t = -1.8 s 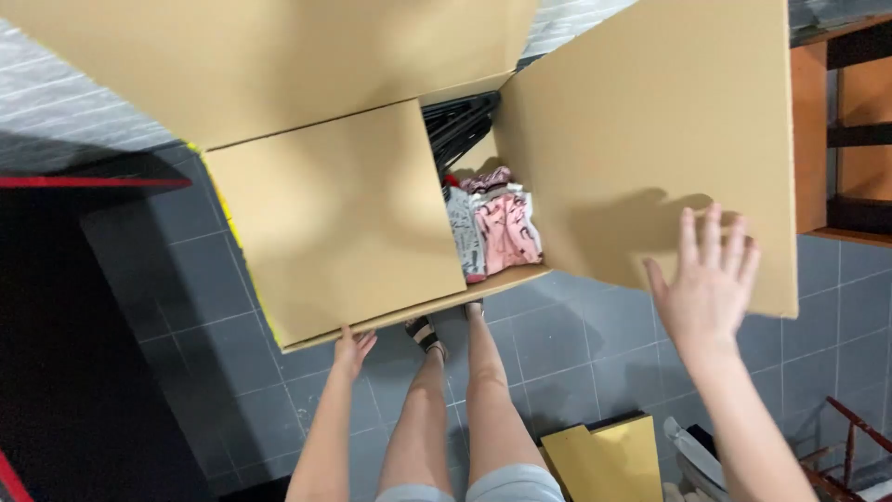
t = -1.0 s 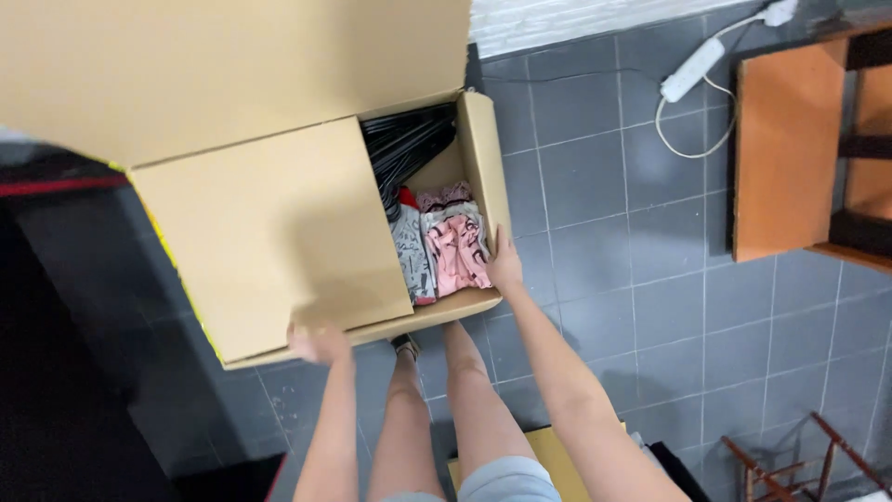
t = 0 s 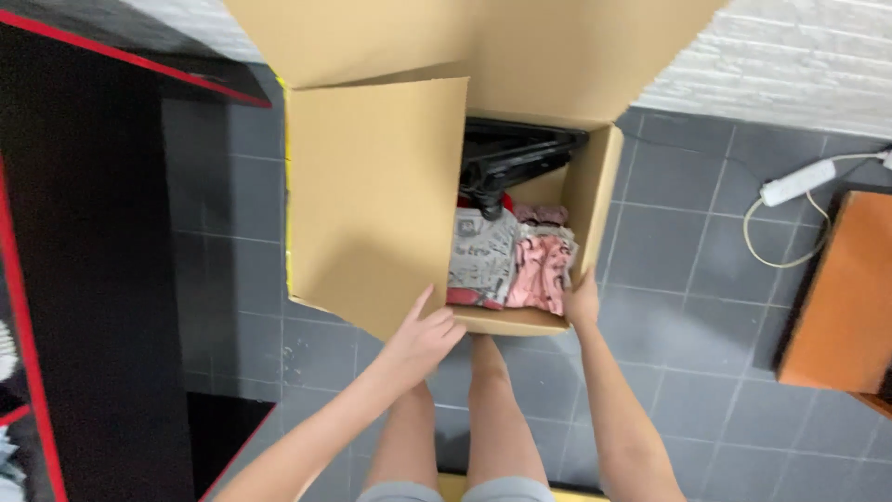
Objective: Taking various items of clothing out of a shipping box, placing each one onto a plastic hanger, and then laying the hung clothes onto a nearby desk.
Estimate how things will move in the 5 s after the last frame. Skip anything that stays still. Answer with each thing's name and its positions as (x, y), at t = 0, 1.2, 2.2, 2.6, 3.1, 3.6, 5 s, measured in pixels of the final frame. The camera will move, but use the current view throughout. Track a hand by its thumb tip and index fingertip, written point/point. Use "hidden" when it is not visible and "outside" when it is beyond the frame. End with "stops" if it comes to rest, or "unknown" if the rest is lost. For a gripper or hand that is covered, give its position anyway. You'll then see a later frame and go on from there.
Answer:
large cardboard box: (446, 209) (405, 203) (449, 214) stops
grey Looney Tunes T-shirt: (482, 257) (482, 257) (482, 257) (482, 257) (462, 260) (461, 271) outside
left hand: (455, 334)/(459, 330) (21, 296)/outside (362, 349)/(368, 329) (382, 346)/(383, 335) (410, 273)/(421, 235) (431, 327)/(433, 321) outside
right hand: (563, 285)/(589, 262) (542, 306)/(565, 289) (484, 253)/(484, 234) (478, 246)/(476, 205) (464, 296)/(464, 277) (489, 354)/(488, 334) unknown

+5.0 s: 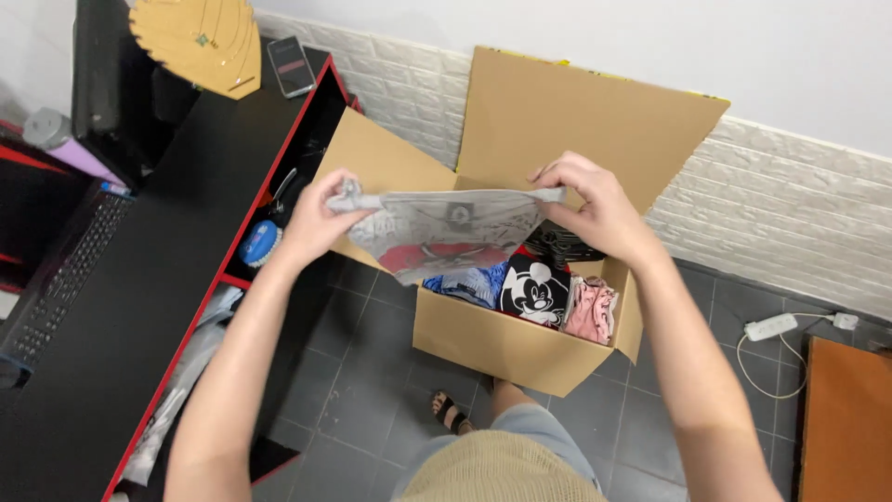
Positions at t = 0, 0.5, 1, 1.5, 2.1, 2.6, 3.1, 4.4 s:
grey Looney Tunes T-shirt: (446, 234) (396, 310) (417, 311) (463, 278) (478, 277) (466, 291) (479, 257) (385, 313)
black plastic hanger: hidden hidden hidden hidden hidden hidden (552, 222) (506, 273)
left hand: (373, 209)/(359, 188) (274, 258)/(267, 267) (317, 300)/(298, 297) (392, 278)/(383, 275) (449, 301)/(453, 296) (442, 321)/(435, 326) (463, 284)/(462, 284) (362, 332)/(378, 308)
right hand: (537, 200)/(537, 195) (507, 273)/(526, 263) (506, 264)/(506, 258) (547, 235)/(546, 228) (574, 241)/(571, 247) (548, 235)/(541, 249) (558, 241)/(552, 243) (548, 233)/(556, 249)

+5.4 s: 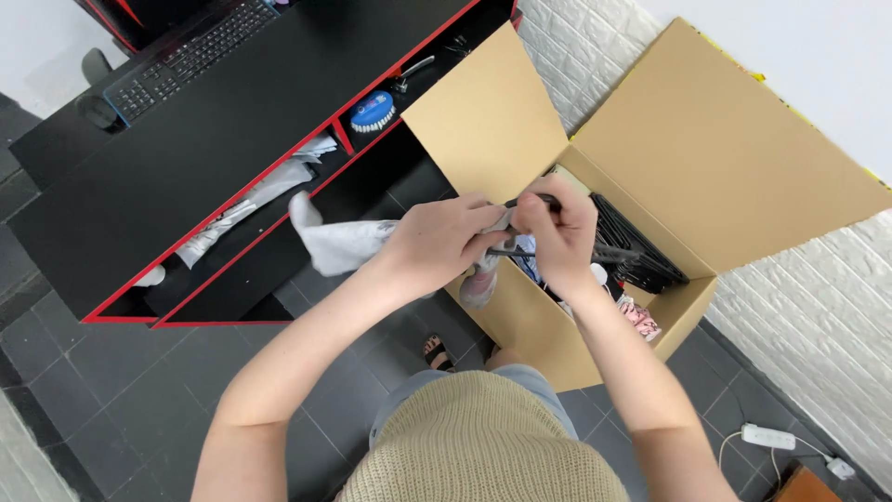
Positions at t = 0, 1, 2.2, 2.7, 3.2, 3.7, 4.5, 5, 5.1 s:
grey Looney Tunes T-shirt: (376, 244) (430, 255) (408, 236) (460, 208) (503, 200) (471, 152) (434, 192) (356, 192) (341, 202)
black plastic hanger: (557, 234) (431, 224) (415, 188) (462, 134) (502, 106) (568, 65) (432, 98) (327, 148) (315, 170)
left hand: (501, 232)/(492, 235) (399, 228)/(410, 211) (377, 192)/(388, 193) (377, 189)/(366, 200) (509, 257)/(500, 207) (386, 99)/(386, 92) (475, 216)/(446, 176) (271, 261)/(289, 247) (254, 274)/(272, 258)
right hand: (526, 191)/(521, 208) (549, 223)/(532, 216) (437, 193)/(437, 189) (488, 119)/(493, 112) (502, 117)/(499, 68) (582, 65)/(557, 65) (431, 128)/(452, 108) (365, 120)/(350, 84) (373, 118)/(366, 109)

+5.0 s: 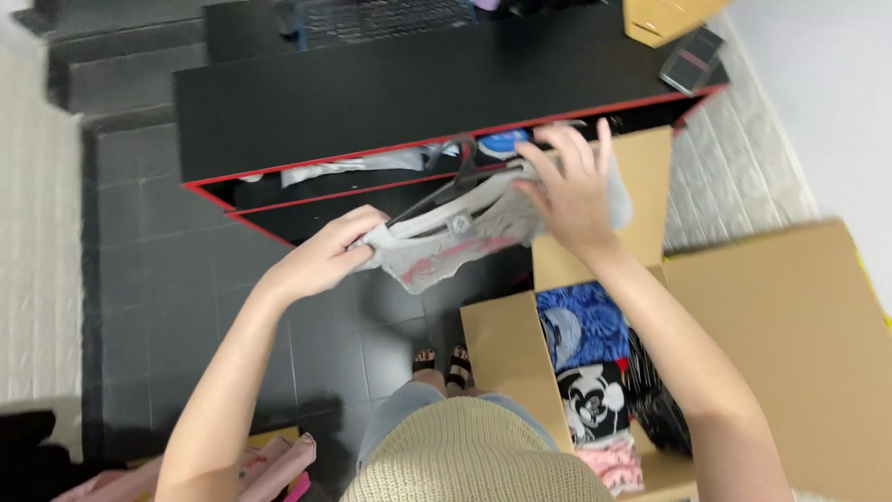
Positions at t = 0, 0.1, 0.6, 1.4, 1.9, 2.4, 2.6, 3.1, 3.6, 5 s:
grey Looney Tunes T-shirt: (467, 234) (449, 232) (370, 189) (362, 82) (419, 138) (421, 139) (418, 142) (376, 120) (341, 92) (404, 105)
black plastic hanger: (464, 181) (441, 190) (355, 95) outside (396, 15) (391, 14) (390, 16) (374, 34) outside hidden
left hand: (365, 250)/(385, 247) (346, 254)/(366, 248) (282, 232)/(267, 217) (256, 105)/(259, 97) (262, 93)/(260, 77) (253, 96)/(242, 67) (166, 95)/(136, 89) (274, 126)/(270, 104) (267, 134)/(272, 119) (529, 335)/(530, 342)
right hand: (511, 179)/(518, 143) (515, 174)/(513, 163) (436, 71)/(436, 63) outside (435, 22)/(440, 24) (432, 20)/(437, 25) (430, 20)/(435, 25) (416, 35)/(420, 35) outside (601, 406)/(600, 396)

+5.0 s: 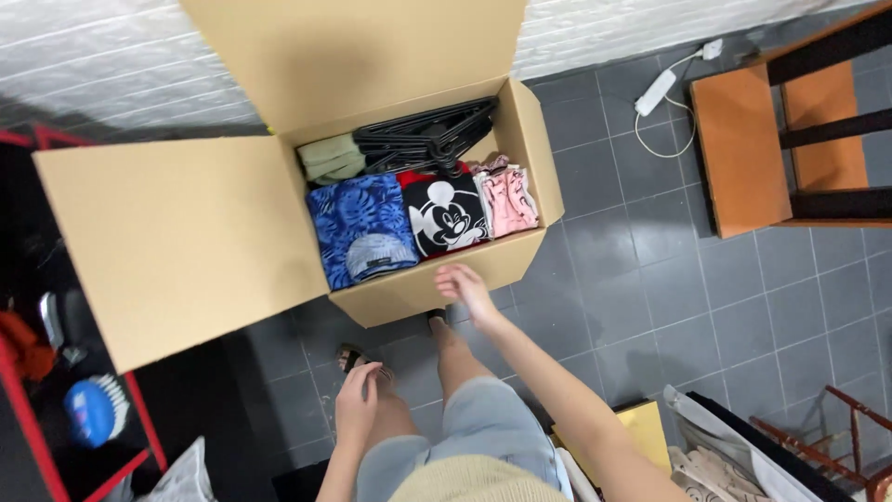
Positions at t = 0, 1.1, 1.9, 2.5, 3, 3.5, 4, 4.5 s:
black Mickey Mouse tank top: (446, 216) (455, 210) (465, 234) (434, 290) (415, 314) (388, 321) (331, 356) (322, 349)
left hand: (372, 376)/(382, 366) (441, 220)/(426, 220) (383, 205)/(423, 243) (346, 319)/(331, 300) (290, 338)/(251, 296) (227, 316)/(229, 288) outside outside
right hand: (449, 272)/(439, 270) (479, 230)/(483, 230) (519, 189)/(489, 197) (489, 271)/(488, 249) (498, 277)/(508, 268) (536, 288)/(529, 276) (601, 304)/(595, 319) (558, 229)/(564, 231)

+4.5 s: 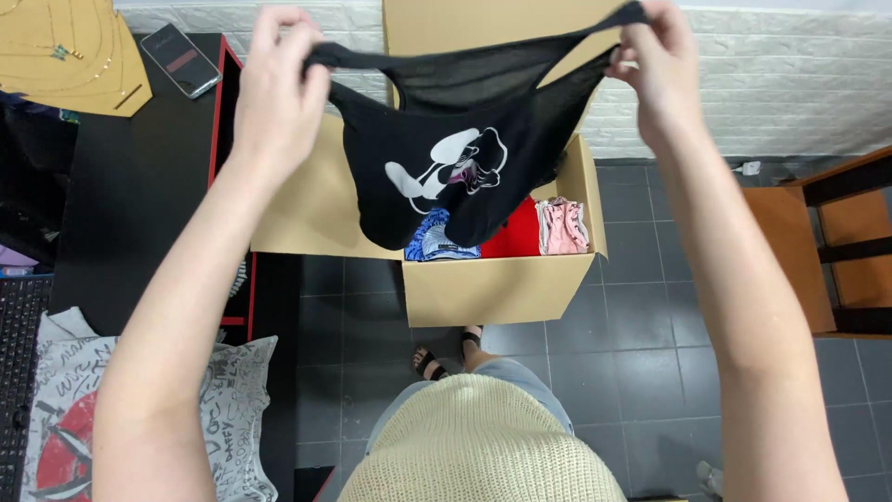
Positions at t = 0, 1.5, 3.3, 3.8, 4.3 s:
black Mickey Mouse tank top: (453, 146) (417, 175) (424, 187) (425, 212) (425, 232)
black plastic hanger: hidden hidden hidden (508, 169) (508, 149)
left hand: (309, 66)/(321, 52) (319, 75)/(317, 89) (401, 231)/(397, 221) unknown
right hand: (625, 39)/(630, 26) (544, 153)/(527, 170) (524, 190)/(521, 185) (517, 199)/(515, 184) (520, 154)/(517, 153)

